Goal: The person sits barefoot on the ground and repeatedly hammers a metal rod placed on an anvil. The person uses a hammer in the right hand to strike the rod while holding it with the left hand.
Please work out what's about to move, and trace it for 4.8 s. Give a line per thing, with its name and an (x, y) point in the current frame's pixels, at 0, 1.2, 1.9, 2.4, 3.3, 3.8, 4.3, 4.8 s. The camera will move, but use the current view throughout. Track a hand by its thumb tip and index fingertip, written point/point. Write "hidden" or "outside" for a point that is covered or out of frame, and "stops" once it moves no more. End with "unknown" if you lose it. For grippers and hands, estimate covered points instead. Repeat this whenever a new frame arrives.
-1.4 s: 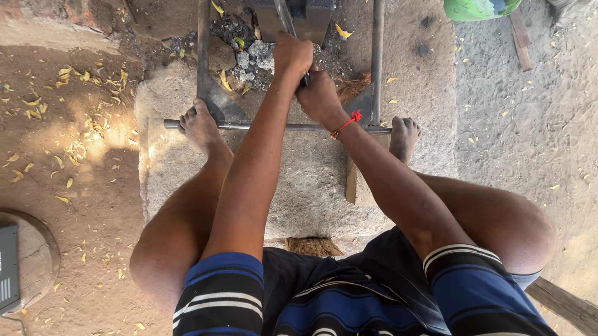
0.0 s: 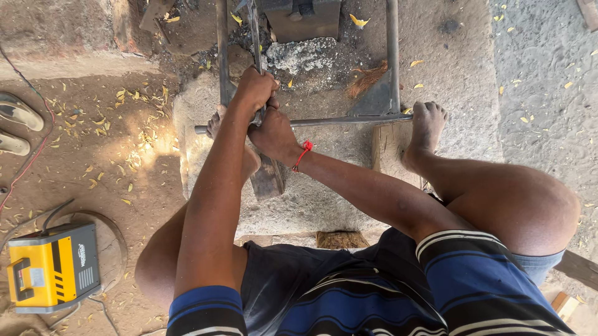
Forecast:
long metal tongs: (255, 45) (277, 37) (290, 30) (296, 22) (308, 11) outside outside outside
curved metal sickle blade: (242, 5) outside hidden hidden hidden hidden hidden hidden
left hand: (275, 81)/(273, 84) (293, 76)/(293, 77) (303, 57)/(303, 58) (307, 47)/(306, 49) (315, 30)/(313, 30) (320, 17)/(322, 23) (322, 6)/(325, 13) (314, 22)/(312, 26)
right hand: (252, 127)/(269, 104) (272, 119)/(288, 104) (288, 102)/(304, 79) (294, 88)/(302, 77) (311, 69)/(322, 53) (317, 57)/(324, 47) (324, 44)/(328, 33) (319, 61)/(323, 48)

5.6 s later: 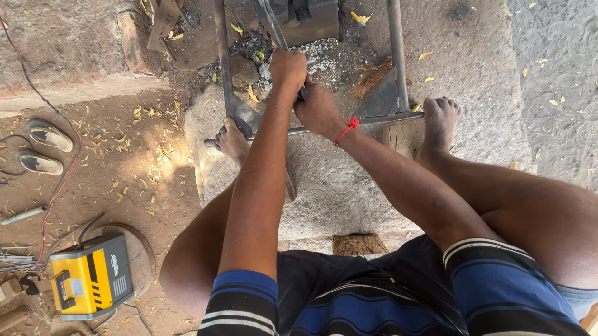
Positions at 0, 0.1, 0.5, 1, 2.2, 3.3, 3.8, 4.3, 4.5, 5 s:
long metal tongs: (277, 31) (274, 32) (269, 39) (267, 46) (265, 75) (284, 43) (291, 38) (312, 27) (315, 24) (322, 19)
curved metal sickle blade: hidden hidden (244, 6) (244, 9) (260, 22) hidden hidden hidden hidden hidden
left hand: (296, 58)/(294, 59) (295, 62)/(294, 63) (289, 73)/(288, 73) (285, 79)/(284, 78) (285, 109)/(280, 107) (298, 66)/(295, 65) (312, 50)/(305, 58) (330, 40)/(329, 59) (335, 32)/(331, 55) (336, 14)/(331, 34)
right hand: (298, 99)/(304, 90) (294, 102)/(301, 96) (289, 111)/(294, 102) (283, 117)/(291, 109) (270, 154)/(284, 129) (295, 106)/(302, 104) (303, 96)/(311, 91) (323, 79)/(330, 82) (326, 75)/(332, 78) (331, 57)/(338, 59)

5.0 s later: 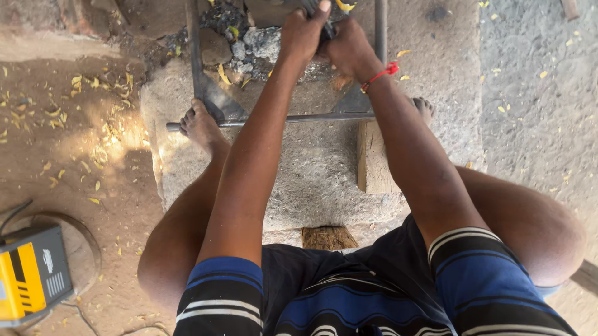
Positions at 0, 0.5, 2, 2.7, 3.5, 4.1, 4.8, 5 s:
long metal tongs: (312, 7) (309, 16) (294, 52) (305, 50) (316, 34) (308, 23) (296, 28) (295, 30)
left hand: (327, 3)/(318, 24) (332, 28)/(326, 48) (308, 66)/(300, 79) (314, 52)/(307, 62) (326, 30)/(322, 47) (322, 18)/(317, 38) (322, 40)/(317, 62) (321, 50)/(315, 72)
right hand: (318, 49)/(325, 51) (321, 71)/(329, 74) (300, 98)/(302, 96) (299, 86)/(311, 85) (315, 65)/(318, 72) (310, 58)/(322, 64) (310, 84)/(317, 88) (310, 89)/(320, 96)

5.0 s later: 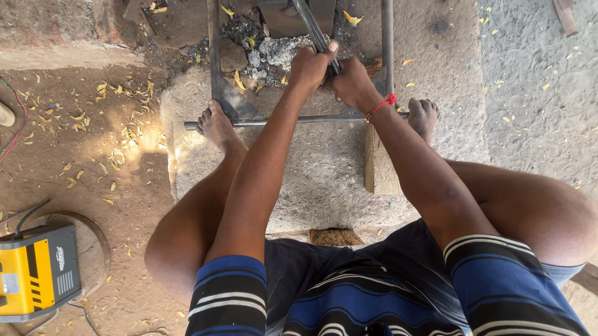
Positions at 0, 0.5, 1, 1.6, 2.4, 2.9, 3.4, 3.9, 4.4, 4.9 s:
long metal tongs: (311, 26) (301, 36) (297, 40) (302, 40) (306, 36) (292, 47) (282, 49) (274, 49) (277, 40) (294, 26)
left hand: (334, 44)/(328, 66) (328, 65)/(322, 79) (326, 70)/(318, 85) (324, 74)/(316, 87) (323, 63)/(317, 77) (306, 77)/(300, 91) (294, 90)/(287, 100) (292, 84)/(284, 97) (299, 77)/(294, 84) (317, 47)/(312, 60)
right hand: (323, 81)/(332, 88) (314, 100)/(324, 105) (313, 104)/(322, 110) (310, 103)/(319, 104) (306, 94)/(316, 96) (290, 104)/(296, 105) (276, 115)/(286, 115) (279, 112)/(286, 116) (286, 101)/(290, 110) (307, 79)/(312, 85)

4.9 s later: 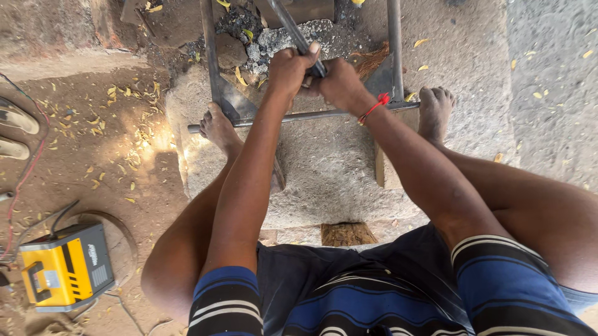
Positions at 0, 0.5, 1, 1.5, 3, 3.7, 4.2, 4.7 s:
long metal tongs: (292, 28) (316, 12) (347, 5) (319, 4) (272, 29) (269, 59) (304, 32) outside
left hand: (317, 50)/(313, 63) (333, 14)/(329, 34) outside/(341, 3) (336, 6)/(331, 30) (301, 59)/(295, 73) (289, 96)/(285, 102) (295, 74)/(303, 84) (447, 124)/(456, 104)
right hand: (310, 83)/(315, 89) (328, 52)/(337, 55) (341, 30)/(341, 22) (334, 47)/(339, 47) (291, 90)/(298, 97) (278, 124)/(285, 121) (315, 86)/(318, 89) (470, 21)/(474, 25)

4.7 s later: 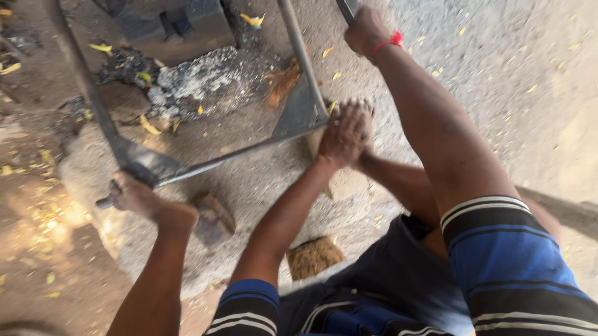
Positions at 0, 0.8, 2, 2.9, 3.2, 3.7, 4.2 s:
long metal tongs: (346, 9) outside outside (251, 39) (228, 50) (221, 46) (215, 61)
curved metal sickle blade: hidden outside hidden (287, 18) (287, 18) hidden hidden
left hand: (362, 130)/(363, 110) (334, 172)/(331, 151) (113, 209)/(104, 197) outside/(148, 275) outside/(147, 282) (163, 335)/(157, 277) outside/(156, 277)
right hand: (351, 31)/(356, 33) (345, 10)/(344, 4) outside (275, 81)/(278, 83) (265, 93)/(269, 91) (260, 88)/(257, 77) (261, 100)/(255, 90)

